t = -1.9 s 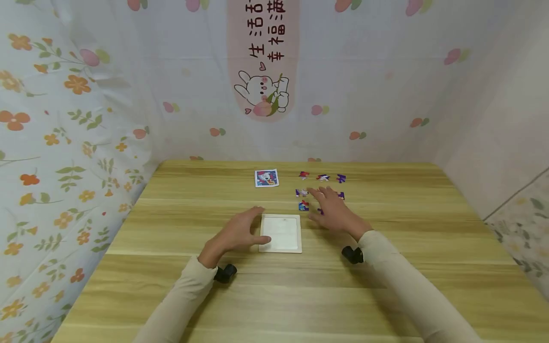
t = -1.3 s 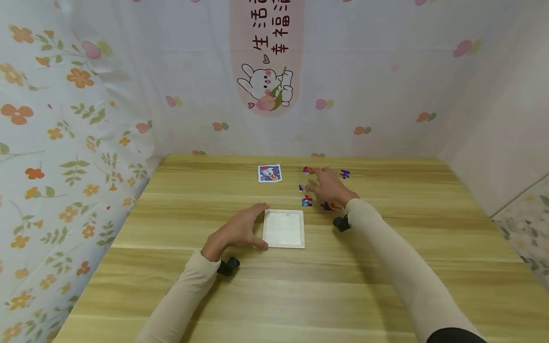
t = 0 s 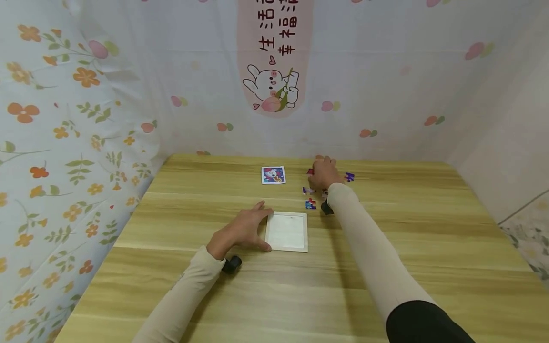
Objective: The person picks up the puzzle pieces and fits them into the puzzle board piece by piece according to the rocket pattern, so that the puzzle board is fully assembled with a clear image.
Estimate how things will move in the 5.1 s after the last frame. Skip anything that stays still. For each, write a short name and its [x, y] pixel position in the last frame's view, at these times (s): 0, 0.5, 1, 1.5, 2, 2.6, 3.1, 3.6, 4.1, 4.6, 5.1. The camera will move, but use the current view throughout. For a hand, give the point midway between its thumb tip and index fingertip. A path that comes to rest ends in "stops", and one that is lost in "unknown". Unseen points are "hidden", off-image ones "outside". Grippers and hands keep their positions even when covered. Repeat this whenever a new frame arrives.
red and pink corner puzzle piece: [311, 171] [312, 172] [314, 175] [315, 181] [305, 196] [291, 211] [281, 216] [277, 218] stops
right hand: [316, 178] [318, 168] [321, 173] [323, 178] [312, 193] [298, 206] [289, 213] [284, 215] [282, 214] [287, 210] [321, 183]

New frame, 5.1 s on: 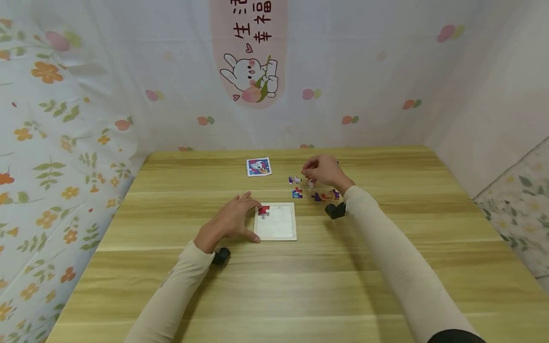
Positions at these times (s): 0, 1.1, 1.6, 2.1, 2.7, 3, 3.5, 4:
white and purple edge puzzle piece: hidden [315, 164] [316, 164] [314, 167] [312, 177] [309, 180] [300, 189] [291, 197]
right hand: [306, 173] [320, 164] [321, 164] [323, 165] [319, 173] [317, 174] [307, 184] [296, 192]

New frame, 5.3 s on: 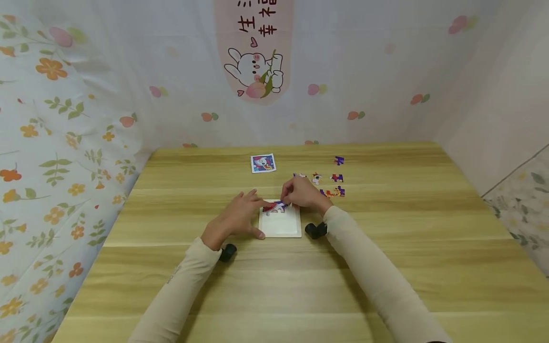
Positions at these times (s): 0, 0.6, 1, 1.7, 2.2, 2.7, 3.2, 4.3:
right hand: [286, 203] [285, 203] [288, 199] [332, 164] [348, 159] [343, 161] [346, 159] [341, 165]

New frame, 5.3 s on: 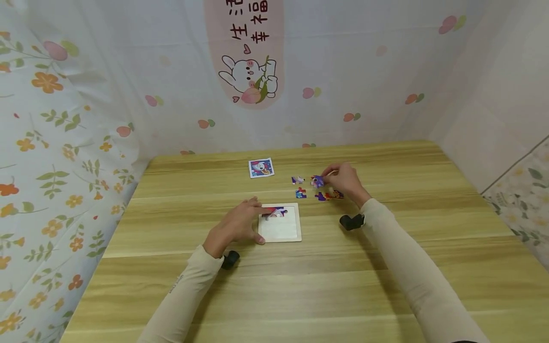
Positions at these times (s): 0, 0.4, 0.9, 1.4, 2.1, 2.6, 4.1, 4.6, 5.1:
dark purple corner puzzle piece: [318, 181] [316, 183] [309, 189] [299, 199] [290, 209] stops
right hand: [325, 178] [322, 180] [316, 186] [305, 197] [296, 205] [296, 207] [293, 212] [294, 208] [303, 180]

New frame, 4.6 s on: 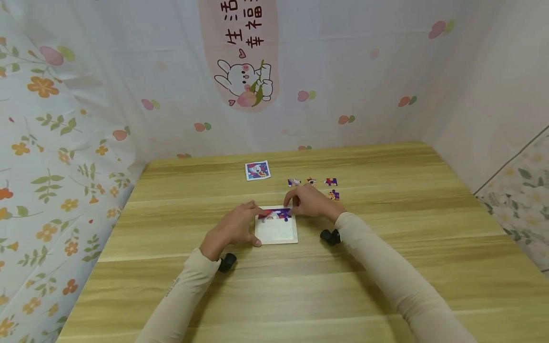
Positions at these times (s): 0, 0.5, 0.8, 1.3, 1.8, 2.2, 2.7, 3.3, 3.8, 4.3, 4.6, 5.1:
purple and pale pink puzzle piece: [293, 182] [293, 182] [293, 182] [293, 182] [293, 183] [289, 190] [283, 201] [272, 211] [264, 221] stops
right hand: [290, 210] [299, 182] [298, 182] [299, 182] [301, 180] [295, 187] [289, 199] [279, 209] [270, 216] [268, 218] [270, 220] [270, 226]

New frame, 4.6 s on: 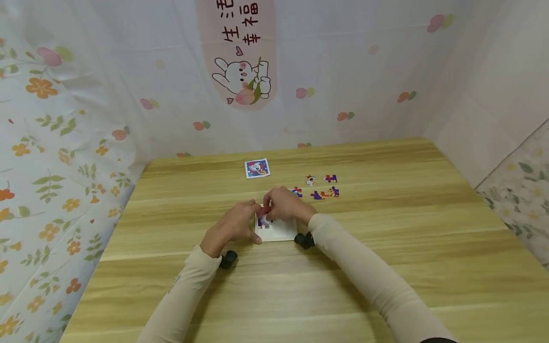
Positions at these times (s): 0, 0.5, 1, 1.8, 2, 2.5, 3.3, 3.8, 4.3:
right hand: [269, 217] [270, 224] [269, 221] [269, 222] [268, 224] [270, 223] [270, 224] [276, 206] [312, 177]

